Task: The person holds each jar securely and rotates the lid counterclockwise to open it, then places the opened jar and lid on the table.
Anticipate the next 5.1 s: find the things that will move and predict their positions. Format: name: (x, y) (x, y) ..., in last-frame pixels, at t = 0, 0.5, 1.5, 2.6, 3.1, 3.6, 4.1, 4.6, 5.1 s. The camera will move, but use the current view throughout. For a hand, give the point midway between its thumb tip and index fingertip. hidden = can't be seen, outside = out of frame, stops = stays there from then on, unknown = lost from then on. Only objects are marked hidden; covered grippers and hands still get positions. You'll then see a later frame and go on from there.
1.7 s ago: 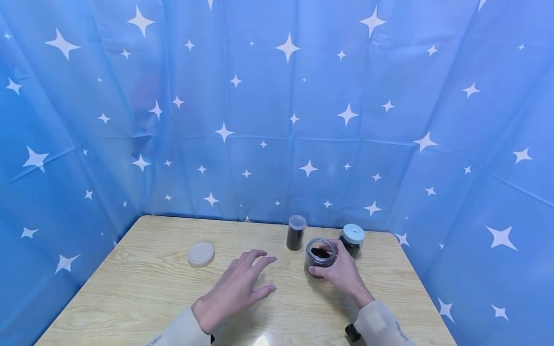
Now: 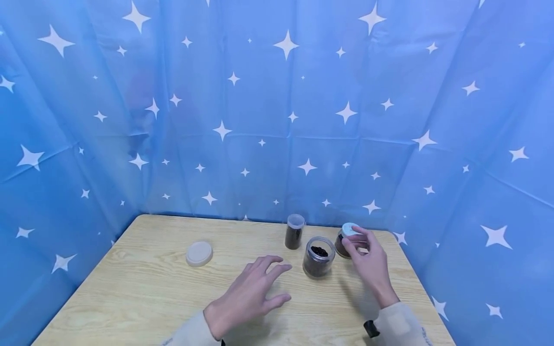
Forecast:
jar with light blue lid: (348, 239) (348, 239) (350, 240) (350, 243) (353, 247) (355, 256) (348, 268) (323, 278) (304, 281)
left hand: (296, 281) (302, 285) (310, 284) (317, 286) (320, 288) (309, 284) (296, 279) (292, 277) (294, 274)
right hand: (355, 232) (367, 236) (359, 236) (354, 242) (357, 246) (358, 253) (349, 267) (325, 279) (306, 282)

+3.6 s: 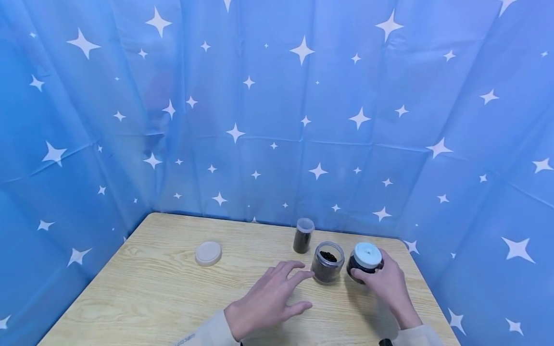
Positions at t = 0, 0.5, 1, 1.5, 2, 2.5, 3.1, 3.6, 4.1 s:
jar with light blue lid: (365, 262) (358, 274) (334, 283) (315, 285) (299, 290) (296, 290) (296, 292) (295, 290) (297, 287)
left hand: (319, 288) (306, 283) (302, 281) (304, 278) (313, 287) (309, 286) (309, 289) (311, 287) (313, 283)
right hand: (368, 259) (359, 273) (334, 284) (315, 286) (297, 294) (293, 292) (292, 294) (293, 292) (295, 289)

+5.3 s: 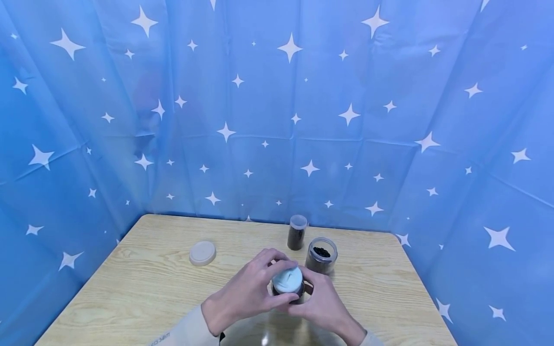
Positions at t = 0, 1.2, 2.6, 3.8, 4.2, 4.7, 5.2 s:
jar with light blue lid: (288, 284) (294, 296) (294, 287) stops
left hand: (303, 283) (308, 298) (308, 286) (308, 284) (306, 284) (306, 290) (305, 290)
right hand: (289, 289) (293, 300) (296, 290) (291, 288) stops

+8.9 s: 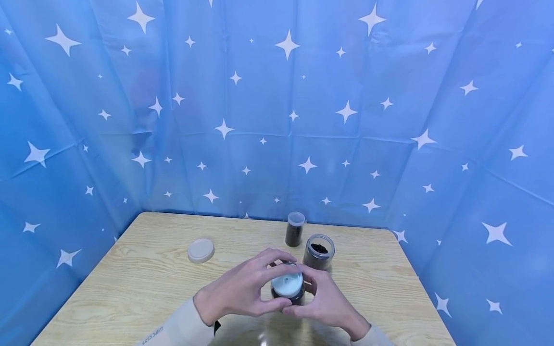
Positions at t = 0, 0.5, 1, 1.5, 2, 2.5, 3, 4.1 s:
left hand: (303, 288) (303, 286) (305, 279) (306, 275) (306, 275) (306, 276) (304, 280) (303, 282)

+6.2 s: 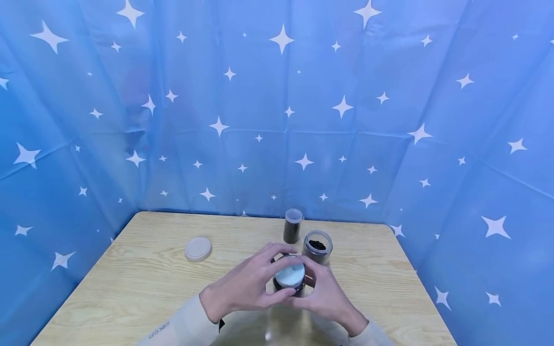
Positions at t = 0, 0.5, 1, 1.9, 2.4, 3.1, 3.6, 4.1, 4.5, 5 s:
left hand: (306, 277) (302, 280) (304, 283) (303, 279) (302, 274) (301, 272) (301, 283) (297, 288) (299, 286) (302, 280)

